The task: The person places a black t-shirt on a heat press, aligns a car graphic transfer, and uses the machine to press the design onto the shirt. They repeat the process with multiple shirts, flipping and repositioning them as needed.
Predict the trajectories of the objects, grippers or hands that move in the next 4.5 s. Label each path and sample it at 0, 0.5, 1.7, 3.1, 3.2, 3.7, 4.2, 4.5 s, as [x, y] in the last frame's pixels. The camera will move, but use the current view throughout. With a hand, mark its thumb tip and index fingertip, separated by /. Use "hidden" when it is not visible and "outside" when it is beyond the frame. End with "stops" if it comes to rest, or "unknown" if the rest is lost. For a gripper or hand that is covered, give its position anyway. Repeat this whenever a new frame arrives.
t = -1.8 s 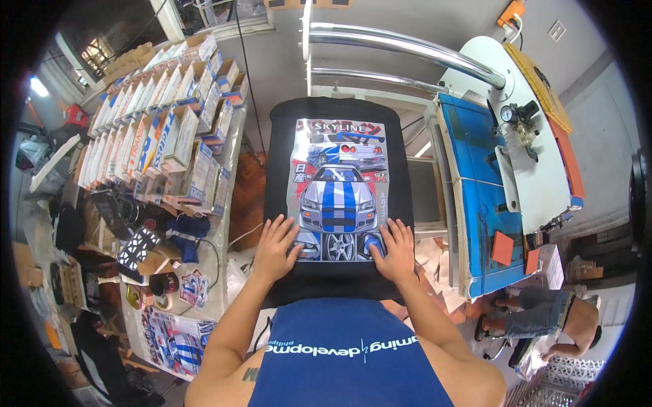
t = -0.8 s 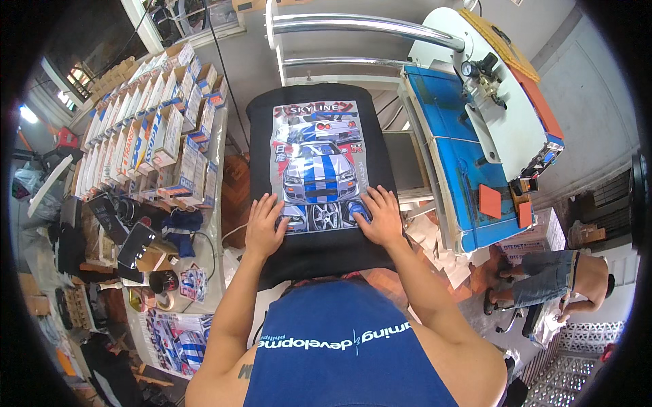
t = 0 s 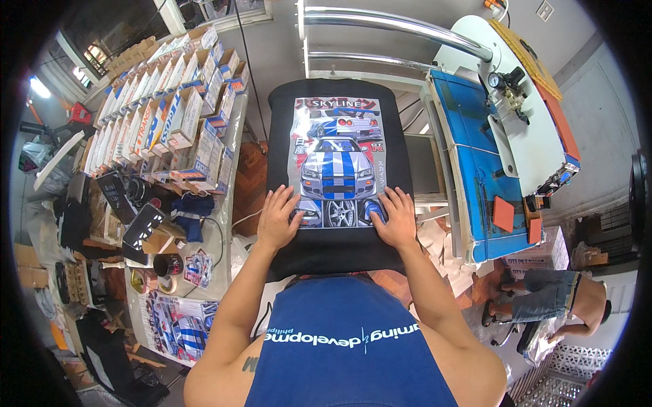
left hand: [300, 214]/[297, 195] [301, 213]/[298, 194] [243, 215]/[242, 210] [296, 217]/[293, 203] [296, 216]/[293, 202] [287, 199]/[284, 189] [260, 198]/[265, 202] [246, 206]/[248, 200]
right hand: [373, 213]/[380, 194] [373, 213]/[381, 194] [432, 214]/[431, 210] [377, 219]/[381, 203] [376, 219]/[381, 202] [397, 199]/[402, 191] [411, 199]/[402, 203] [433, 202]/[429, 201]

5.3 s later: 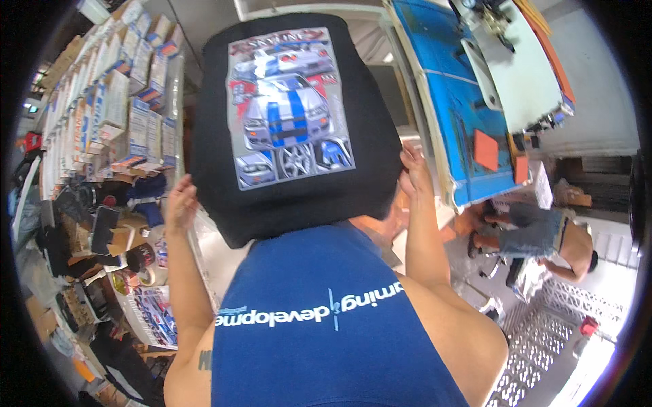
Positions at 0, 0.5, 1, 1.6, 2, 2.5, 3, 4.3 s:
blue swing-away heat press head: [481, 79] [481, 79] [481, 79] [481, 79] [481, 79] [481, 79] [481, 79] [313, 104]
left hand: [196, 189]/[194, 176] [193, 98]/[218, 95] [180, 96]/[182, 92] [174, 93]/[181, 87] [201, 142]/[202, 136] [249, 177]/[245, 167] unknown
right hand: [400, 153]/[401, 144] [369, 63]/[345, 73] [386, 60]/[386, 60] [385, 54]/[386, 52] [360, 111]/[366, 99] [336, 161]/[342, 146] [486, 134]/[495, 130] [314, 152]/[373, 89]

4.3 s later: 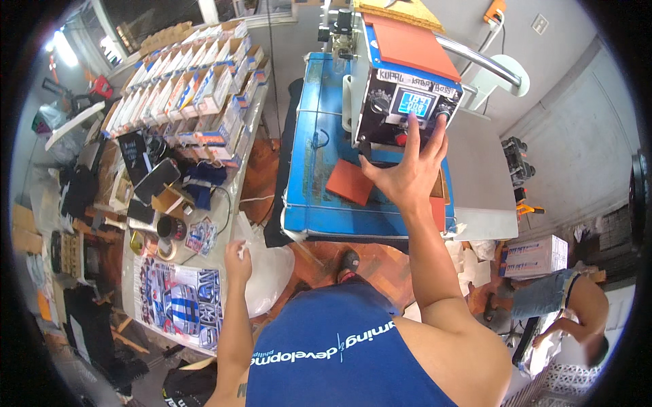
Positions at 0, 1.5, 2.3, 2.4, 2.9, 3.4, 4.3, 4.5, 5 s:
blue swing-away heat press head: [375, 132] [361, 124] [352, 115] [350, 115] [347, 118] [347, 112] [388, 118] [379, 119] [378, 120]
left hand: [246, 250]/[245, 243] [312, 345]/[312, 347] [268, 312]/[266, 308] [284, 298]/[282, 296] [267, 290]/[267, 284] [200, 283]/[182, 279] [203, 287]/[188, 283] [205, 289]/[190, 285] [126, 167]/[129, 164]
right hand: [372, 157]/[415, 112] [335, 137]/[354, 112] [343, 159]/[357, 132] [342, 161]/[353, 134] [339, 165]/[353, 154] [365, 144]/[381, 153] [430, 165]/[447, 164] [419, 159]/[434, 162] [418, 154]/[429, 157]

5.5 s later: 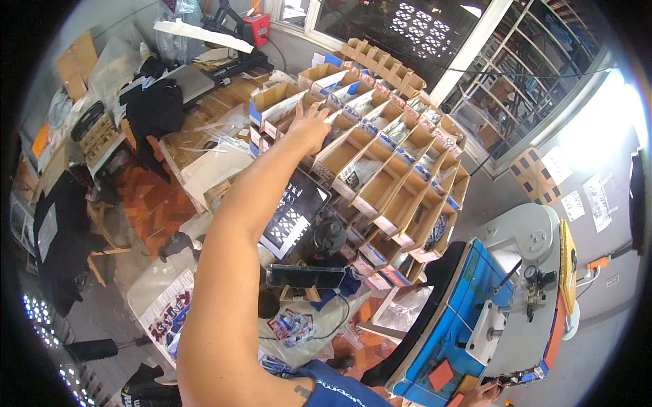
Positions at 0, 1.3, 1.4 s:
left hand: [311, 139]/[328, 130] [344, 109]/[347, 100] [357, 109]/[361, 102]
right hand: [497, 377]/[497, 376] [478, 378]/[476, 381] [478, 377]/[474, 381]

